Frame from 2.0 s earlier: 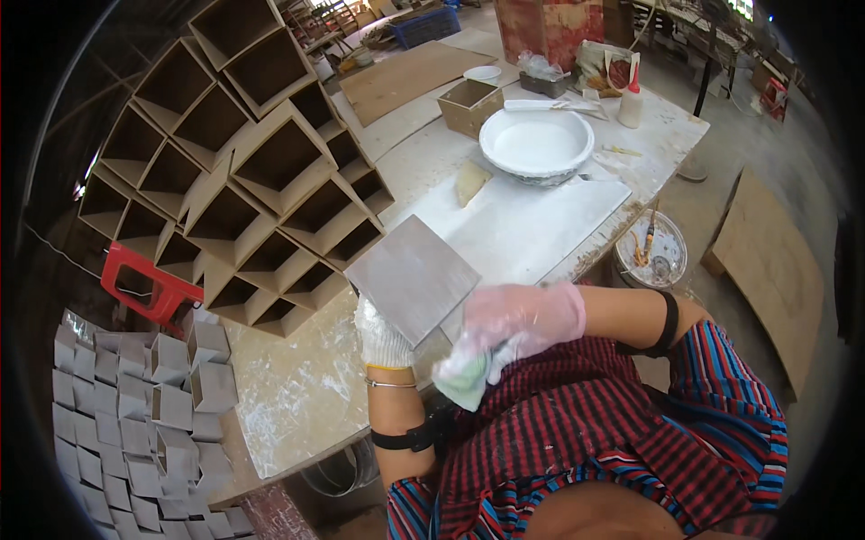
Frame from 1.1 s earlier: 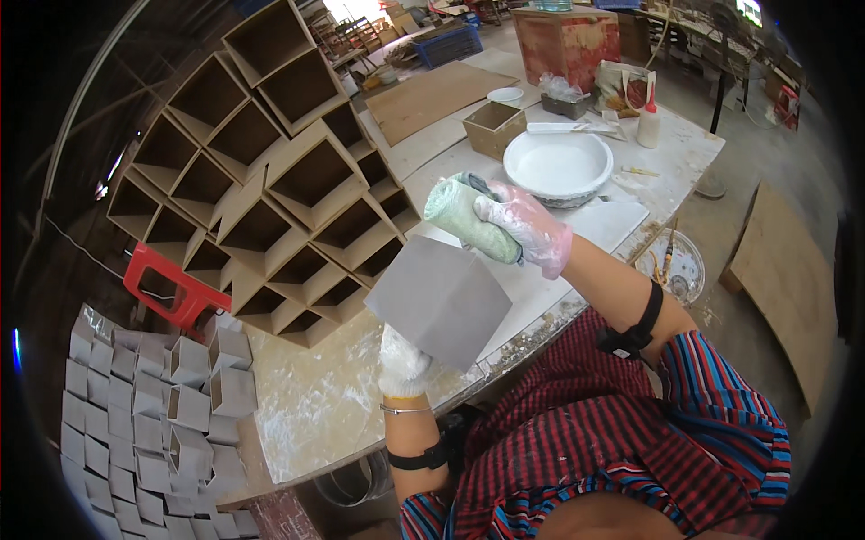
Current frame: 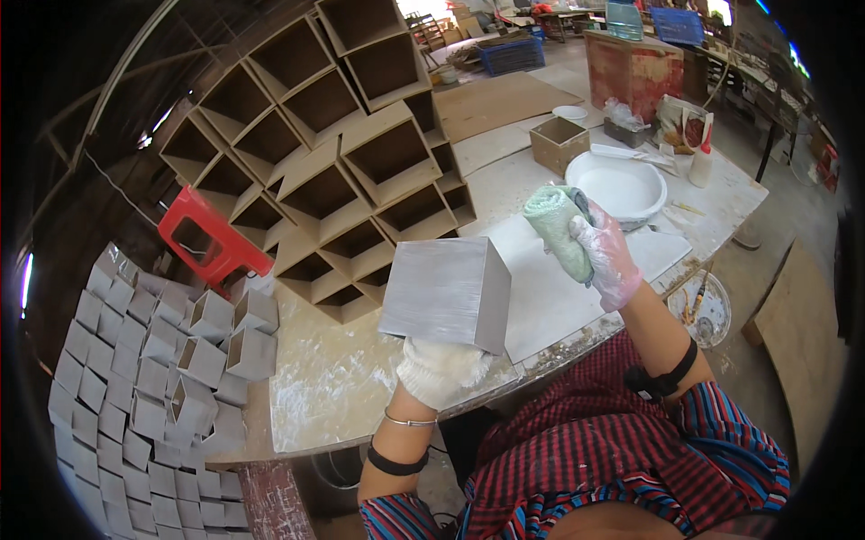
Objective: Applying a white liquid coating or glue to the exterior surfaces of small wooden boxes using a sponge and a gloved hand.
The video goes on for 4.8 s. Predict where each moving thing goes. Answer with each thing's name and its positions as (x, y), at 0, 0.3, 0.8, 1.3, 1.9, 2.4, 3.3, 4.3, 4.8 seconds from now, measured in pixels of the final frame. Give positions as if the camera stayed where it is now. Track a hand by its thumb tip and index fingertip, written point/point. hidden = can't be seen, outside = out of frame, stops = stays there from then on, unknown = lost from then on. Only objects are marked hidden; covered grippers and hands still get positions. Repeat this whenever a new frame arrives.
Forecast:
white-coated wooden box: (447, 294) (418, 315) (392, 345) (270, 381) (255, 404) (250, 400) (257, 394) stops
brown wooden box: (322, 200) (322, 200) (322, 200) (322, 200) (322, 200) (322, 200) (318, 188) (285, 180) (493, 290)
rolled green cloth: (561, 229) (521, 262) (363, 411) (443, 329) (422, 312) (430, 308) (546, 246) (569, 249) (569, 249)
yellow sponge: (551, 212) (551, 212) (551, 212) (551, 212) (551, 212) (551, 212) (551, 212) (543, 198) (576, 218)
left hand: (486, 323)/(492, 283) (463, 338)/(463, 299) (444, 383)/(436, 343) (235, 390)/(252, 377) (241, 396)/(239, 387) (232, 380)/(228, 382) (321, 189)/(310, 191) (267, 196)/(273, 196) (452, 305)/(456, 283)
right hand: (567, 219)/(554, 199) (539, 248)/(523, 224) (442, 384)/(398, 367) (484, 319)/(472, 301) (464, 307)/(462, 293) (470, 312)/(466, 300) (550, 261)/(546, 234) (549, 206)/(540, 201) (586, 224)/(568, 197)

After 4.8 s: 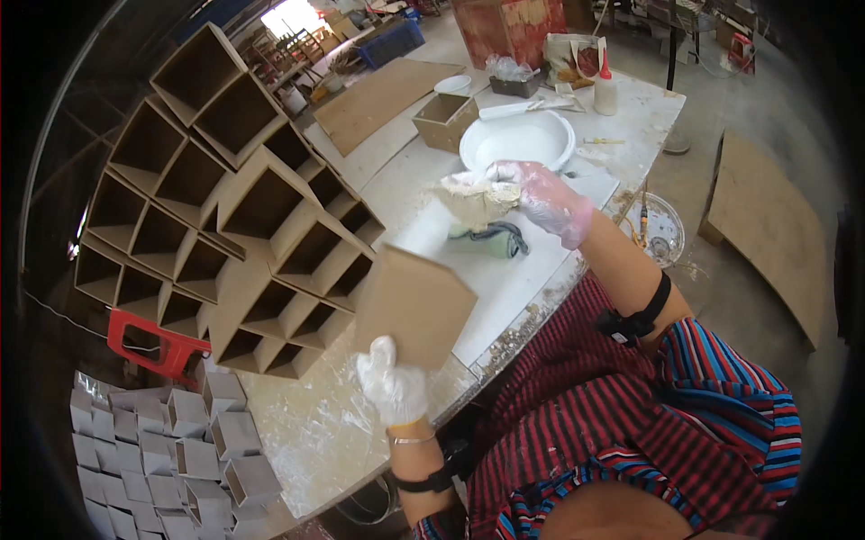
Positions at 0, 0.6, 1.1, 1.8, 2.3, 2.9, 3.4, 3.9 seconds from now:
brown wooden box: (414, 309) (419, 315) (437, 314) (441, 316) (441, 310) (445, 312) (436, 312) (435, 307)
yellow sponge: (476, 202) (434, 301) (424, 289) (407, 303) (405, 312) (374, 299) (404, 316) (439, 337)
left hand: (377, 340)/(376, 314) (389, 346)/(401, 322) (400, 329)/(411, 309) stops
right hand: (489, 205)/(462, 182) (455, 314)/(435, 296) (435, 290)/(413, 276) (422, 301)/(398, 301) (417, 315)/(392, 309) (399, 291)/(371, 293) (436, 307)/(403, 317) (460, 326)/(423, 337)

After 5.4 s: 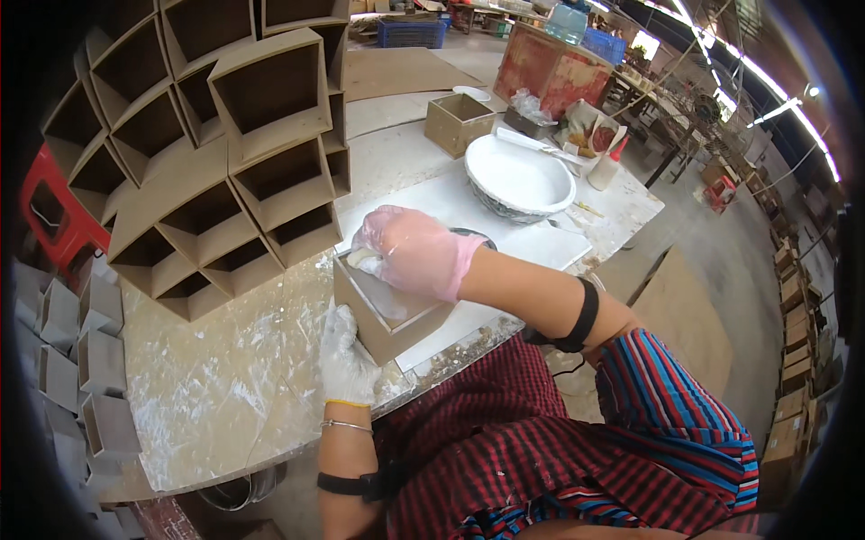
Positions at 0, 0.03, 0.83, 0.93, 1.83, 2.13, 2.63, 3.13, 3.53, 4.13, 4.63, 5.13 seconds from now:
yellow sponge: (364, 258) (360, 259) (363, 260) (376, 243) (398, 224) (401, 213) (424, 245) (431, 253) (426, 282) (392, 248) (383, 277) (351, 255)
right hand: (376, 265)/(361, 248) (371, 266)/(356, 249) (376, 276)/(347, 253) (387, 259)/(357, 240) (412, 232)/(398, 221) (411, 230)/(403, 213) (431, 255)/(426, 239) (453, 266)/(431, 250) (438, 293)/(418, 268) (415, 264)/(395, 256) (409, 278)/(384, 269) (376, 265)/(363, 252)

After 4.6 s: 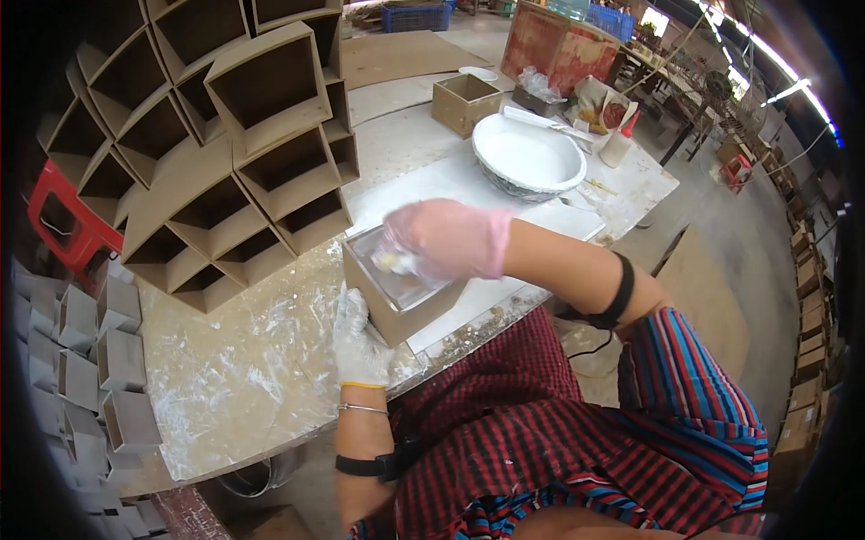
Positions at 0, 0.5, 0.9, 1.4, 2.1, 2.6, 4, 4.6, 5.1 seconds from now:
brown wooden box: (404, 281) (393, 285) (391, 279) (393, 285) (392, 285) (400, 276) (418, 273) (429, 282) (419, 283)
yellow sponge: (391, 259) (359, 239) (398, 309) (378, 267) (338, 240) (408, 208) hidden (485, 278) (466, 341)
left hand: (352, 295)/(360, 277) (345, 297)/(356, 279) (350, 293)/(363, 275) (349, 292)/(361, 273) (349, 294)/(359, 275) (348, 290)/(361, 272) (365, 291)/(358, 269) (386, 298)/(356, 263) (375, 297)/(356, 263)
right hand: (417, 259)/(392, 252) (384, 247)/(371, 236) (427, 299)/(403, 292) (403, 267)/(386, 253) (369, 235)/(355, 225) (430, 210)/(415, 196) (473, 248)/(471, 235) (513, 284)/(491, 272) (492, 327)/(470, 321)

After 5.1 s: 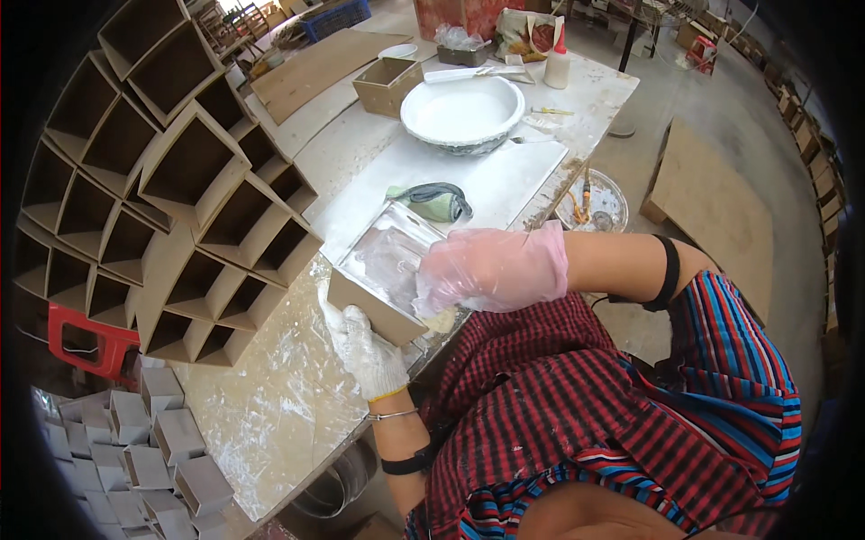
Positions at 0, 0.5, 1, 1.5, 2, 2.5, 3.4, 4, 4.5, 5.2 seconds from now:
brown wooden box: (391, 275) (401, 269) (402, 270) (401, 274) (399, 276) (401, 272) (398, 266) (396, 267) (406, 268) (338, 298)
rolled green cloth: (430, 202) (430, 202) (430, 202) (430, 202) (430, 202) (430, 202) (430, 202) (430, 202) (430, 202) (400, 200)
yellow sponge: (439, 319) (464, 279) (396, 216) (377, 241) (372, 238) (393, 227) (444, 292) (454, 231) (415, 230) (347, 205)
left hand: (350, 304)/(331, 278) (358, 297)/(332, 269) (357, 296)/(331, 270) (355, 301)/(328, 274) (354, 302)/(329, 273) (348, 300)/(332, 268) (348, 300)/(331, 270) (346, 299)/(327, 274) (355, 296)/(330, 271) (316, 330)/(258, 311)
right hand: (462, 297)/(435, 299) (480, 266)/(451, 266) (432, 223)/(397, 205) (412, 254)/(385, 231) (403, 253)/(366, 229) (428, 230)/(399, 221) (468, 268)/(436, 267) (478, 243)/(448, 224) (443, 243)/(409, 222) (402, 199)/(385, 174)

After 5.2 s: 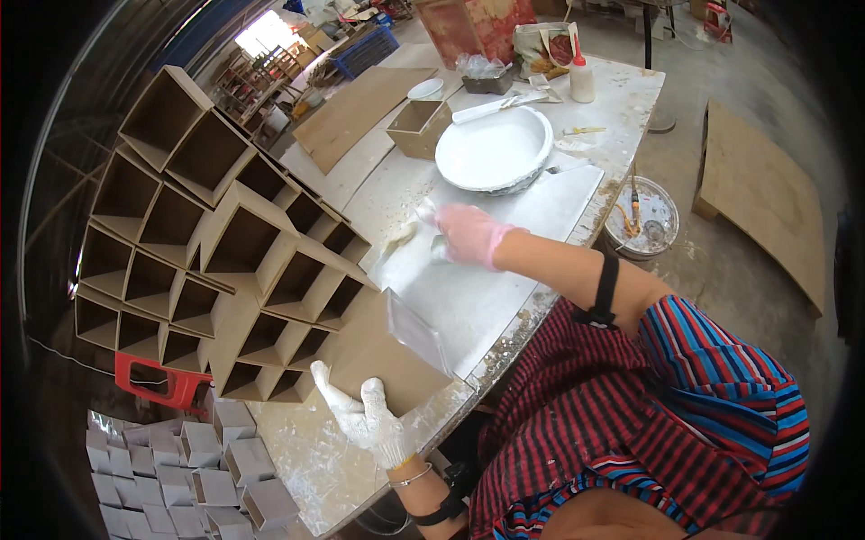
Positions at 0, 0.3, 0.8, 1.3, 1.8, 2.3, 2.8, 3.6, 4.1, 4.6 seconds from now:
brown wooden box: (389, 354) (407, 320) (437, 290) (421, 294) (415, 298) (416, 304) (414, 310) (430, 327) (426, 307) (426, 299)
rolled green cloth: (445, 248) (452, 247) (452, 217) (481, 296) (404, 338) (418, 326) (414, 275) (384, 331) (369, 285) (394, 265)
left hand: (373, 377)/(321, 362) (430, 351)/(397, 303) (467, 319)/(435, 274) (462, 326)/(440, 300) (448, 337)/(393, 309) (450, 333)/(406, 306) (483, 337)/(460, 294) (497, 312)/(478, 276) (476, 311)/(446, 277) (475, 315)/(449, 284)
right hand: (448, 244)/(429, 221) (471, 257)/(452, 239) (458, 229)/(438, 201) (497, 297)/(461, 282) (441, 323)/(416, 319) (441, 315)/(421, 314) (438, 278)/(404, 267) (395, 309)/(378, 316) (389, 274)/(365, 276) (416, 250)/(392, 252)

